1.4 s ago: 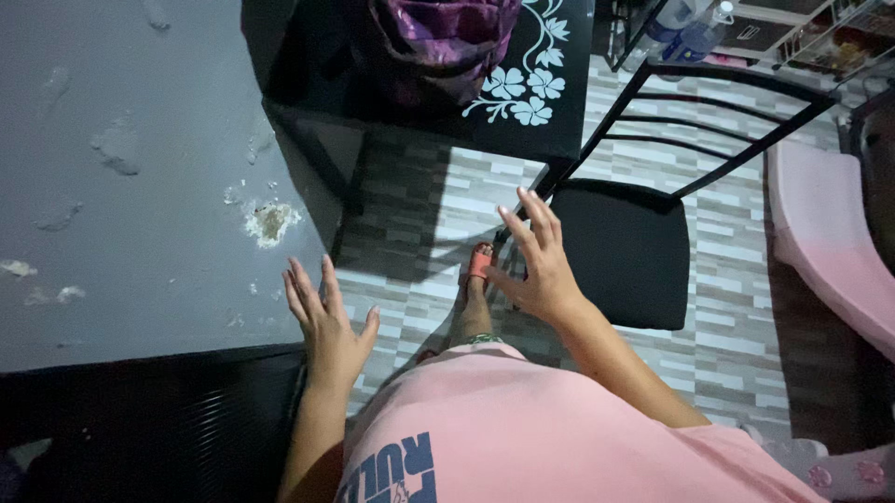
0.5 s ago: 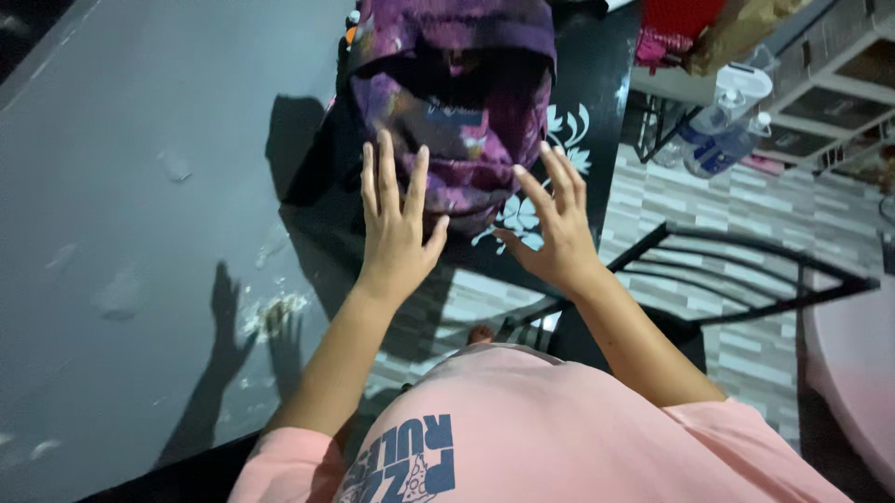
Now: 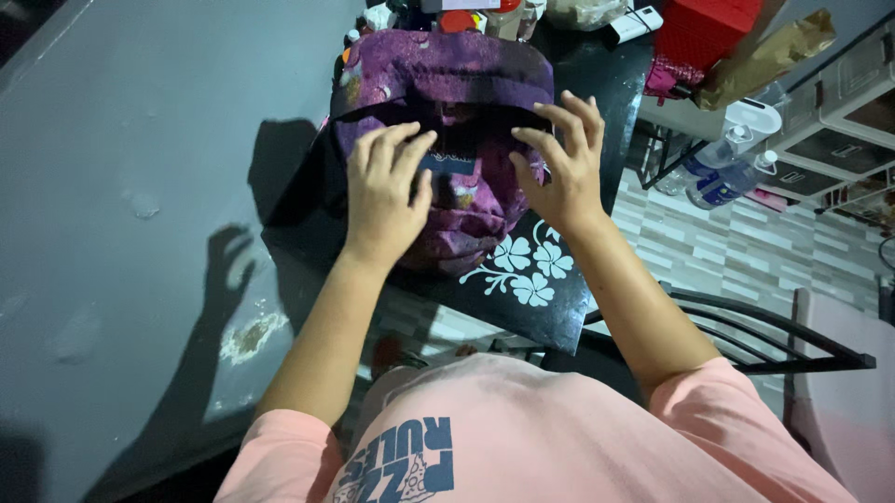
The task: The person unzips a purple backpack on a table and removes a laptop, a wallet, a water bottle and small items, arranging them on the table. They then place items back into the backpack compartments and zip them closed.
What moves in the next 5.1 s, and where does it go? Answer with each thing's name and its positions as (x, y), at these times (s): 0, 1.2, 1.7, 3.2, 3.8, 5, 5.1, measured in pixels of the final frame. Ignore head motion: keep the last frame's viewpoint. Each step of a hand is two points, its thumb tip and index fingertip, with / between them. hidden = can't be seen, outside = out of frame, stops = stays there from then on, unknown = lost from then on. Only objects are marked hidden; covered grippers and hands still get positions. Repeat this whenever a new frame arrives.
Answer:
purple backpack: (445, 147) (413, 139) (417, 144) (421, 156) (430, 162) stops
left hand: (426, 175)/(430, 134) (331, 71)/(329, 70) (333, 69)/(341, 67) (506, 113)/(513, 88) (493, 71)/(490, 56) (336, 120)/(345, 119) (327, 115)/(333, 108)
right hand: (518, 157)/(518, 134) (504, 90)/(510, 87) (511, 70)/(516, 90) (542, 118)/(540, 119) (558, 100)/(533, 111) (429, 67)/(425, 62) (470, 71)/(469, 62)

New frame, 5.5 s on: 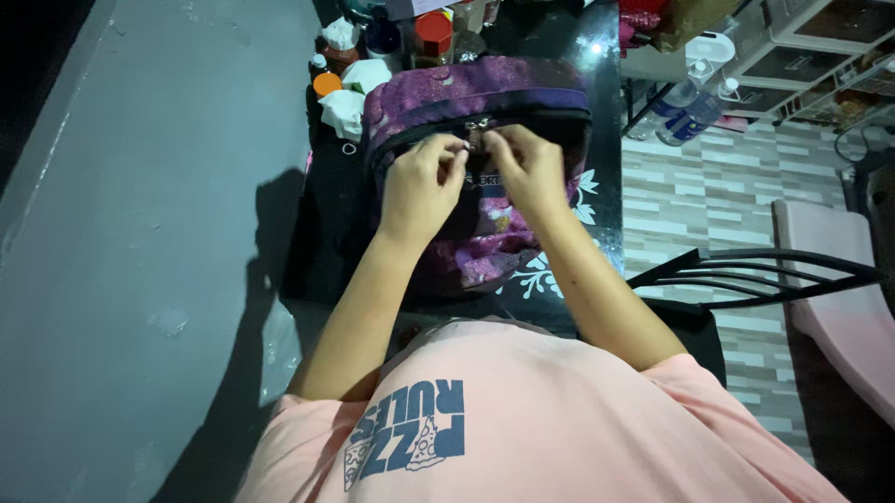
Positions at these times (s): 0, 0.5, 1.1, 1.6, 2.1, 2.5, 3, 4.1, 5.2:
purple backpack: (478, 170) (478, 170) (478, 173) (467, 173) (456, 180) (454, 181) (453, 178) (470, 167) (457, 168)
left hand: (463, 151)/(458, 141) (488, 136)/(487, 146) (473, 144)/(464, 143) (390, 136)/(382, 142) (337, 195)/(344, 218) (329, 203)/(317, 193) (455, 122)/(441, 119) (506, 150)/(498, 128) (523, 190)/(520, 189)
right hand: (492, 137)/(491, 139) (488, 144)/(494, 145) (474, 131)/(483, 138) (482, 123)/(495, 132) (482, 121)/(493, 131) (478, 120)/(494, 135) (468, 127)/(482, 126) (579, 119)/(593, 134) (572, 171)/(577, 178)

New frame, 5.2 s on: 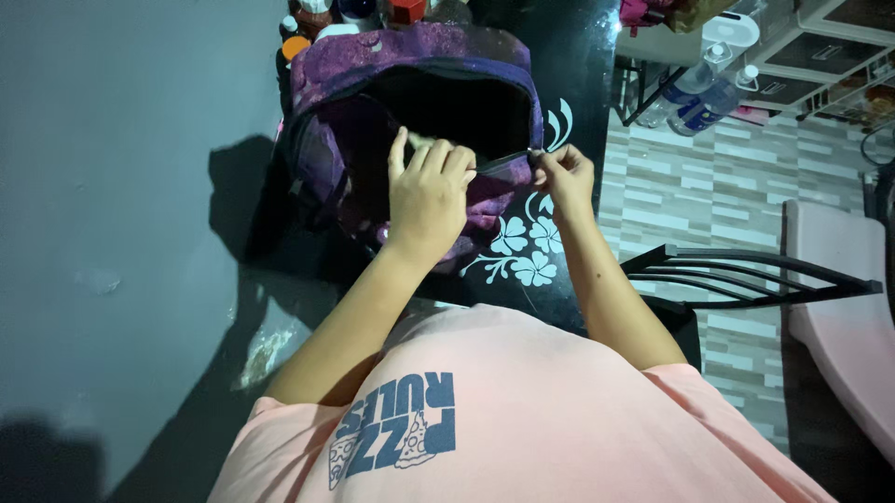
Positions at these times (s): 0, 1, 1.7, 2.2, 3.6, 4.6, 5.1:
purple backpack: (417, 142) (417, 142) (452, 151) (461, 163) (456, 149) (439, 145) (452, 136)
left hand: (474, 169)/(470, 168) (490, 247)/(494, 236) (337, 189)/(334, 187) (332, 204)/(338, 207) (337, 104)/(342, 44) (362, 47)/(375, 52) (345, 29)/(353, 15)
right hand: (543, 154)/(547, 162) (399, 191)/(392, 123) (440, 221)/(431, 215) (440, 242)/(437, 239) (558, 81)/(561, 31) (545, 68)/(548, 43) (551, 44)/(546, 42)

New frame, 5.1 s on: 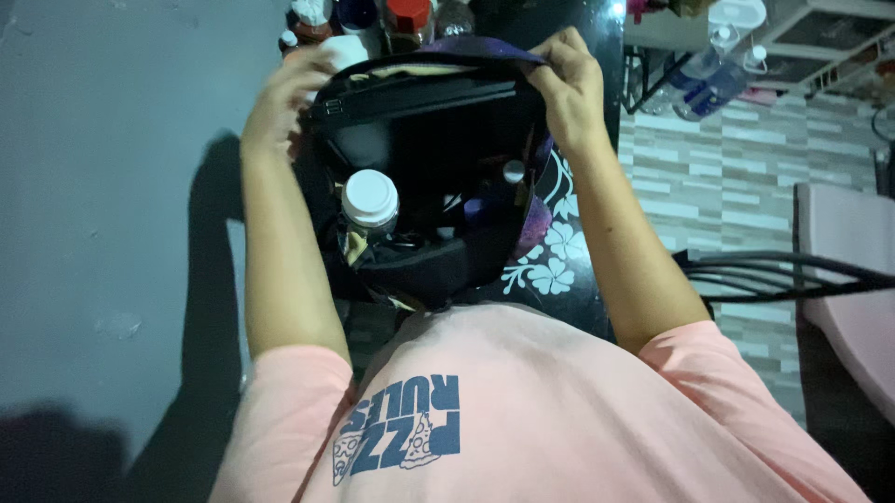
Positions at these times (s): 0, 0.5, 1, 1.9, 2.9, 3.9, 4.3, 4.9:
purple backpack: (434, 170) (434, 174) (434, 185) (421, 196) (421, 196) (421, 196) (480, 158) (481, 158)
black laptop with stickers: (422, 123) (422, 123) (441, 129) (420, 137) (471, 58) outside outside outside
left hand: (317, 67)/(325, 51) (363, 114)/(365, 83) (368, 124)/(360, 88) (367, 159)/(322, 105) (405, 74)/(371, 35) (488, 66)/outside (408, 91)/(407, 33) (386, 112)/(404, 65)
right hand: (529, 68)/(524, 67) (537, 86)/(530, 80) (513, 77)/(500, 81) (487, 141)/(501, 109) (553, 77)/(567, 50) (611, 66)/(618, 37) (715, 52)/(684, 68) (876, 24)/outside

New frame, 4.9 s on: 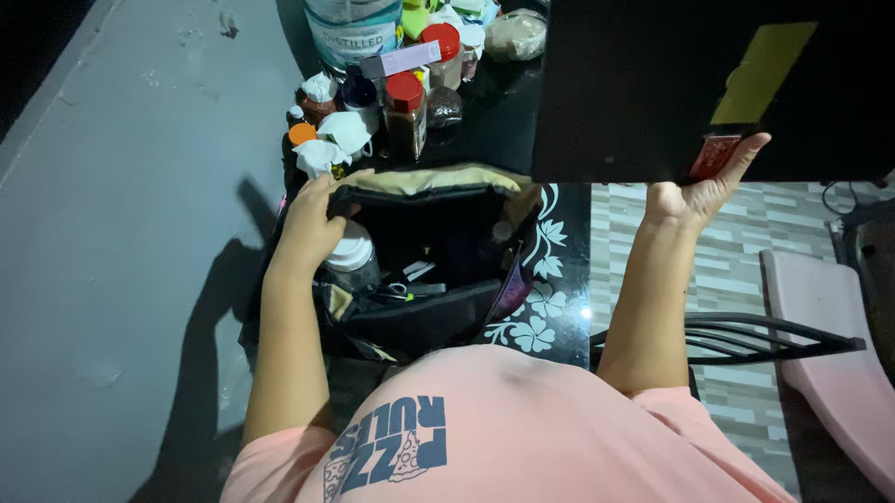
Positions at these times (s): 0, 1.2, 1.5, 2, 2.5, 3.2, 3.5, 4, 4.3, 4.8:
purple backpack: (427, 263) (471, 295) (476, 292) (479, 288) (480, 286) (475, 286) (471, 289) (460, 302) (451, 310) (443, 329)
black laptop with stickers: (713, 91) (602, 178) (580, 185) (577, 190) (576, 191) (567, 187) (565, 185) (566, 178) (574, 189) (574, 189)
left hand: (343, 216)/(359, 176) (525, 270)/(548, 265) (529, 267)/(551, 263) (537, 266)/(557, 261) (538, 263)/(559, 260) (531, 260)/(550, 260) (522, 264)/(542, 232) (413, 285)/(405, 230) (374, 273)/(352, 273) (353, 279)/(375, 250)
right hand: (757, 150)/(737, 117) (630, 206)/(611, 199) (607, 209)/(589, 204) (600, 208)/(583, 203) (598, 210)/(580, 205) (588, 209)/(570, 216) (583, 205)/(567, 218) (583, 196)/(564, 206) (606, 175)/(610, 187) (389, 323)/(403, 262)

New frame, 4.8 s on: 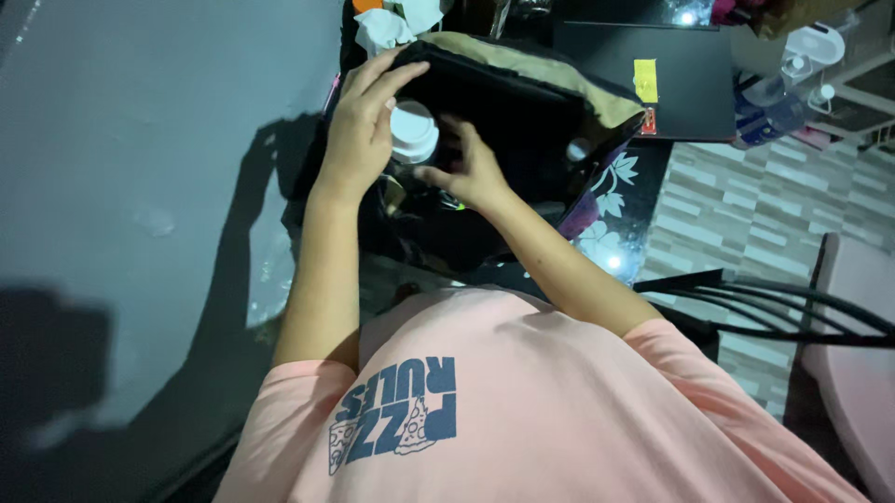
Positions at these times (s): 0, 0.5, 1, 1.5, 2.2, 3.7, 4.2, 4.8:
purple backpack: (482, 151) (486, 164) (474, 168) (485, 152) (492, 156) (509, 156) (506, 154) (495, 144)
tall clear bottle with wide white lid: (413, 137) (420, 141) (647, 164) (730, 165) (688, 160) (696, 163) stops
small water bottle with blue label: (576, 151) (576, 151) (576, 151) (576, 151) (576, 151) (577, 169) (571, 178) (693, 161)
left hand: (393, 97)/(423, 65) (399, 102)/(419, 72) (440, 121)/(423, 77) (440, 135)/(426, 75) (439, 158)/(435, 92) (500, 155)/(494, 90) (494, 153)/(491, 89) (489, 147)/(482, 82)
right hand: (416, 171)/(443, 112) (402, 177)/(440, 116) (656, 196)/(752, 120) (701, 179)/(789, 146) (668, 168)/(733, 139) (586, 194)/(596, 159) (560, 204)/(596, 153) (698, 170)/(784, 139)

